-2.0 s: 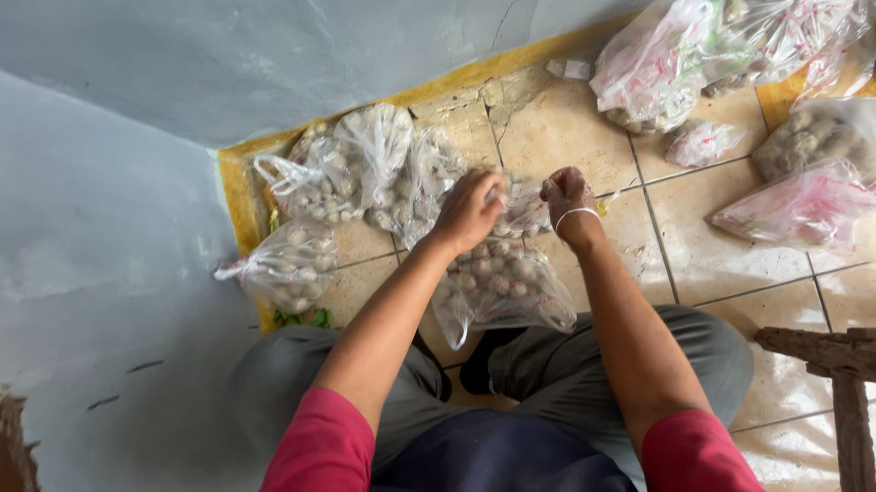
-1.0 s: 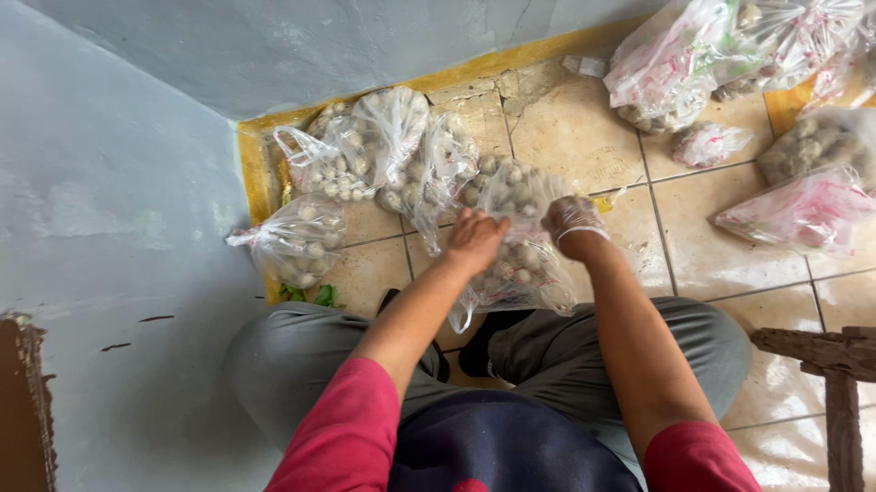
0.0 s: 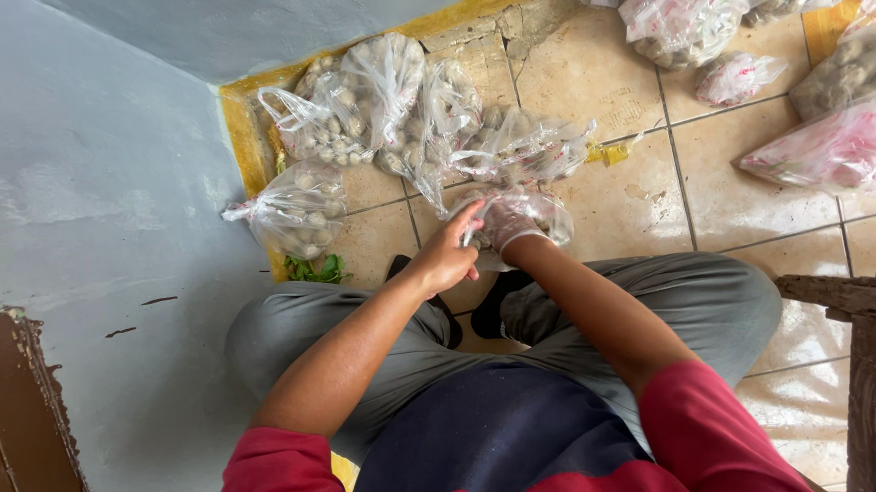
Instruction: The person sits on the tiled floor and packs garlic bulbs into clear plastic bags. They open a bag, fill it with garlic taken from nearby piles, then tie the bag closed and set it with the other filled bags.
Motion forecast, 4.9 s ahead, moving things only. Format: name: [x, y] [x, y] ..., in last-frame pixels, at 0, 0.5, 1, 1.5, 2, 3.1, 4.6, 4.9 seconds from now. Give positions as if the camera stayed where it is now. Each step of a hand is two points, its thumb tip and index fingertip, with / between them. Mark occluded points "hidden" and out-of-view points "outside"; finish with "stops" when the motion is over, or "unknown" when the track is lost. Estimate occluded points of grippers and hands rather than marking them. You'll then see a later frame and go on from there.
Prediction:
clear plastic bag of garlic, fuller: [523, 145] [523, 145] [523, 145] [523, 145] [523, 145] [527, 155] [523, 166] [526, 164]
handful of garlic bulbs: hidden hidden hidden hidden [495, 247] [539, 207] hidden hidden
left hand: [468, 258]/[477, 201] [438, 266]/[466, 230] [451, 271]/[481, 244] [534, 341]/[554, 330] [480, 229]/[483, 224] [502, 207]/[498, 158] [496, 193]/[493, 146] [494, 187]/[492, 140]
right hand: [495, 238]/[481, 211] [481, 259]/[475, 241] [464, 259]/[464, 249] [470, 211]/[461, 214] [485, 210]/[461, 222] [578, 178]/[540, 172] [571, 170]/[594, 141] [574, 173]/[578, 169]

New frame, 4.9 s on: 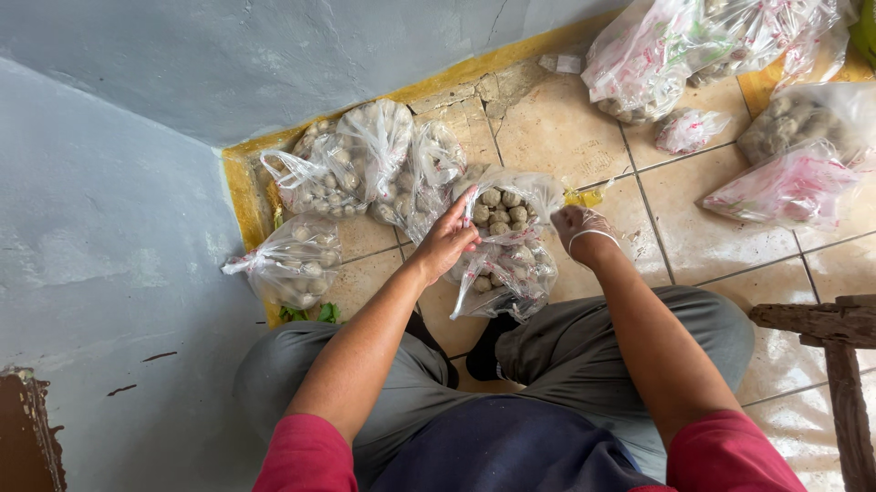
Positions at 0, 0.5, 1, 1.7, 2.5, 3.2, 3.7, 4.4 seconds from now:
clear plastic bag of garlic, fuller: [505, 206] [506, 208] [502, 201] [514, 162] [495, 181] stops
left hand: [478, 229]/[473, 187] [483, 239]/[480, 193] [454, 199]/[458, 195] [508, 175]/[513, 181] [494, 216]/[509, 190] [486, 214]/[485, 213] [519, 206]/[516, 211] [497, 183]/[496, 177]
right hand: [549, 213]/[553, 209] [529, 224]/[541, 229] [553, 191]/[551, 201] [524, 153]/[515, 152] [513, 223]/[515, 220] [530, 211]/[528, 214] [504, 222]/[499, 219] [503, 205]/[499, 213]

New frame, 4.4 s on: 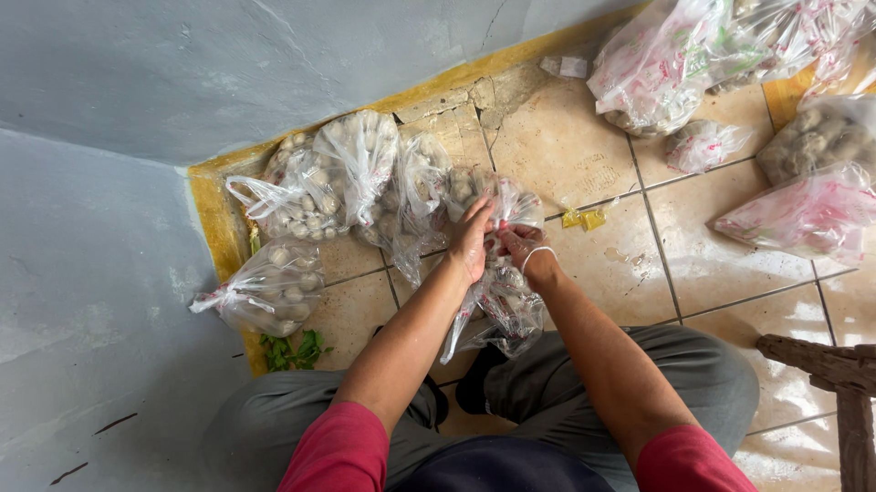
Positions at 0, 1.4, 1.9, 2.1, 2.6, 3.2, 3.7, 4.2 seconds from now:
clear plastic bag of garlic, fuller: [493, 202] [489, 203] [495, 102] stops
clear red-printed plastic bag of garlic: [504, 301] [504, 301] [504, 301] [491, 295] [497, 273] [506, 255] stops
left hand: [490, 203]/[490, 193] [459, 384]/[454, 331] [468, 350]/[442, 305] [463, 327]/[458, 319] [439, 262]/[449, 262] [441, 281]/[429, 281] [413, 306]/[419, 303] [411, 296]/[411, 296]
right hand: [497, 226]/[492, 233] [511, 186]/[510, 185] [511, 119]/[501, 108] [527, 202]/[534, 201] [556, 305]/[555, 274] [519, 340]/[502, 322] [491, 283]/[522, 248] [490, 299]/[503, 279]

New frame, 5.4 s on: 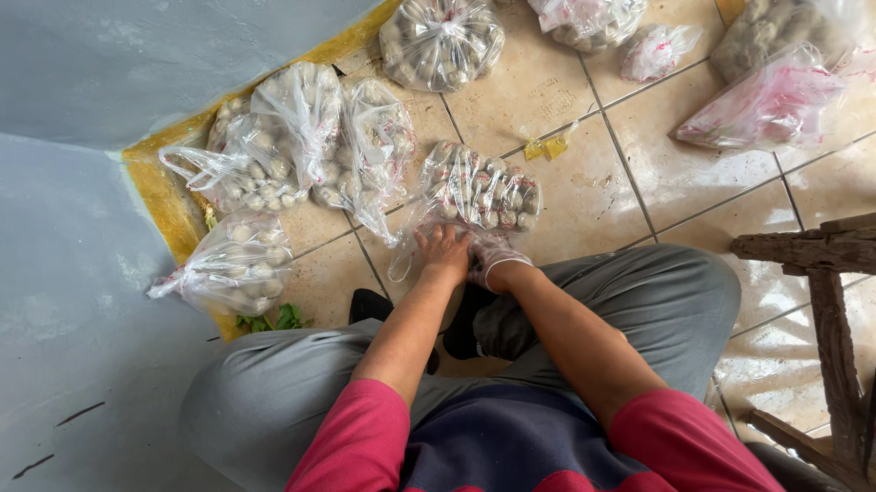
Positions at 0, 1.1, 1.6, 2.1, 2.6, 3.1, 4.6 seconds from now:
clear red-printed plastic bag of garlic: [478, 195] [476, 198] [473, 201] [469, 197] [466, 197] [467, 200] [462, 206]
left hand: [460, 256]/[467, 235] [477, 251]/[488, 219] [476, 253]/[487, 220] [473, 256]/[486, 222] [472, 254]/[484, 224] [483, 256]/[482, 226] [482, 259]/[481, 225]
right hand: [463, 274]/[472, 239] [489, 250]/[499, 219] [502, 216]/[508, 182] [488, 194]/[490, 166] [477, 211]/[473, 181] [475, 213]/[467, 166] [453, 202]/[441, 177]

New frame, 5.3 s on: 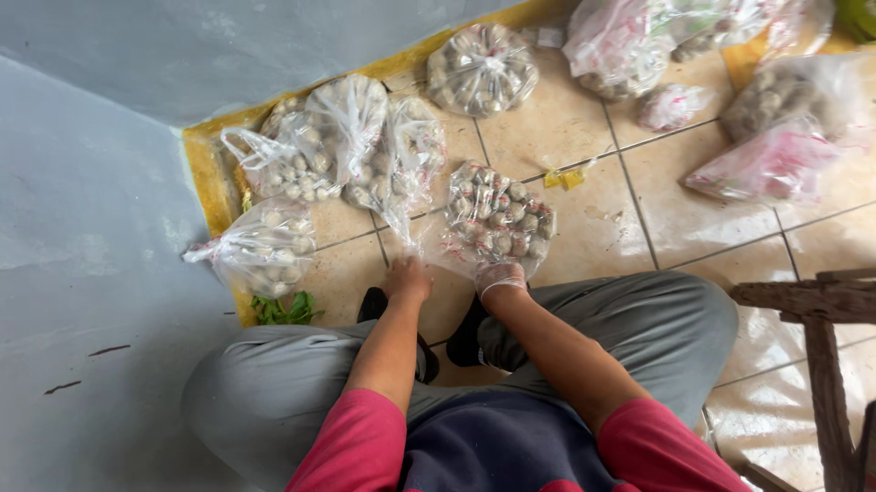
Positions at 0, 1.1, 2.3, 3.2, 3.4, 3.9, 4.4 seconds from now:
left hand: [432, 279]/[413, 261] [462, 252]/[469, 232] [502, 272]/[511, 248] [496, 263]/[495, 241] [498, 272]/[497, 249] [493, 253]/[483, 224] [490, 242]/[481, 209]
right hand: [481, 286]/[486, 274] [467, 314]/[474, 304] [525, 226]/[526, 211] [496, 239]/[496, 213] [497, 236]/[497, 211] [498, 240]/[499, 210] [500, 245]/[500, 214]

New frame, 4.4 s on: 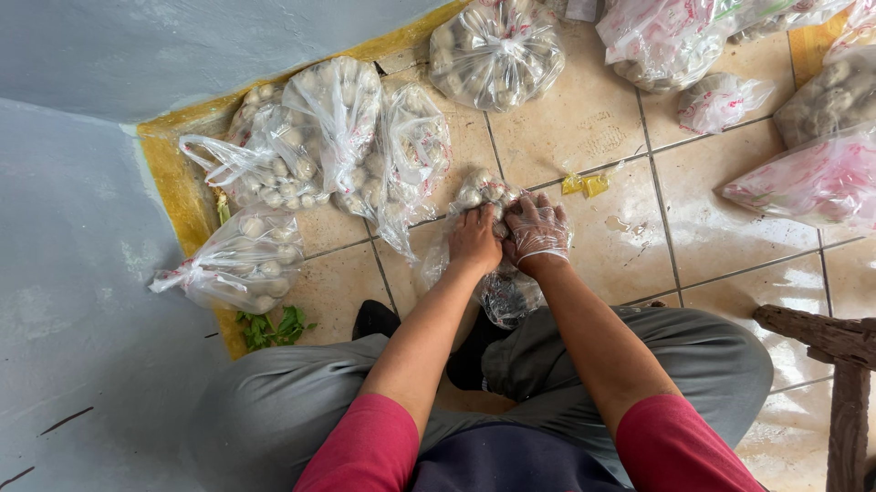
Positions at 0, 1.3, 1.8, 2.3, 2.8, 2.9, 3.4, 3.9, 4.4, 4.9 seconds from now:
clear red-printed plastic bag of garlic: [495, 225] [503, 228] [498, 214] [518, 264] [437, 253] [438, 255] [428, 265] [452, 256] [443, 260] [444, 255]
left hand: [496, 242]/[487, 203] [450, 293]/[439, 272] [454, 236]/[445, 233] [491, 280]/[497, 285] [453, 219]/[468, 229] [452, 218]/[462, 228] [471, 279]/[465, 265] [456, 260]/[445, 265] [475, 282]/[472, 282] [453, 243]/[455, 252]
right hand: [507, 247]/[509, 211] [501, 303]/[500, 288] [520, 250]/[531, 239] [563, 190]/[562, 207] [471, 289]/[484, 290] [470, 289]/[480, 286] [471, 300]/[475, 294] [501, 237]/[511, 246] [484, 274]/[474, 274] [445, 289]/[441, 288]

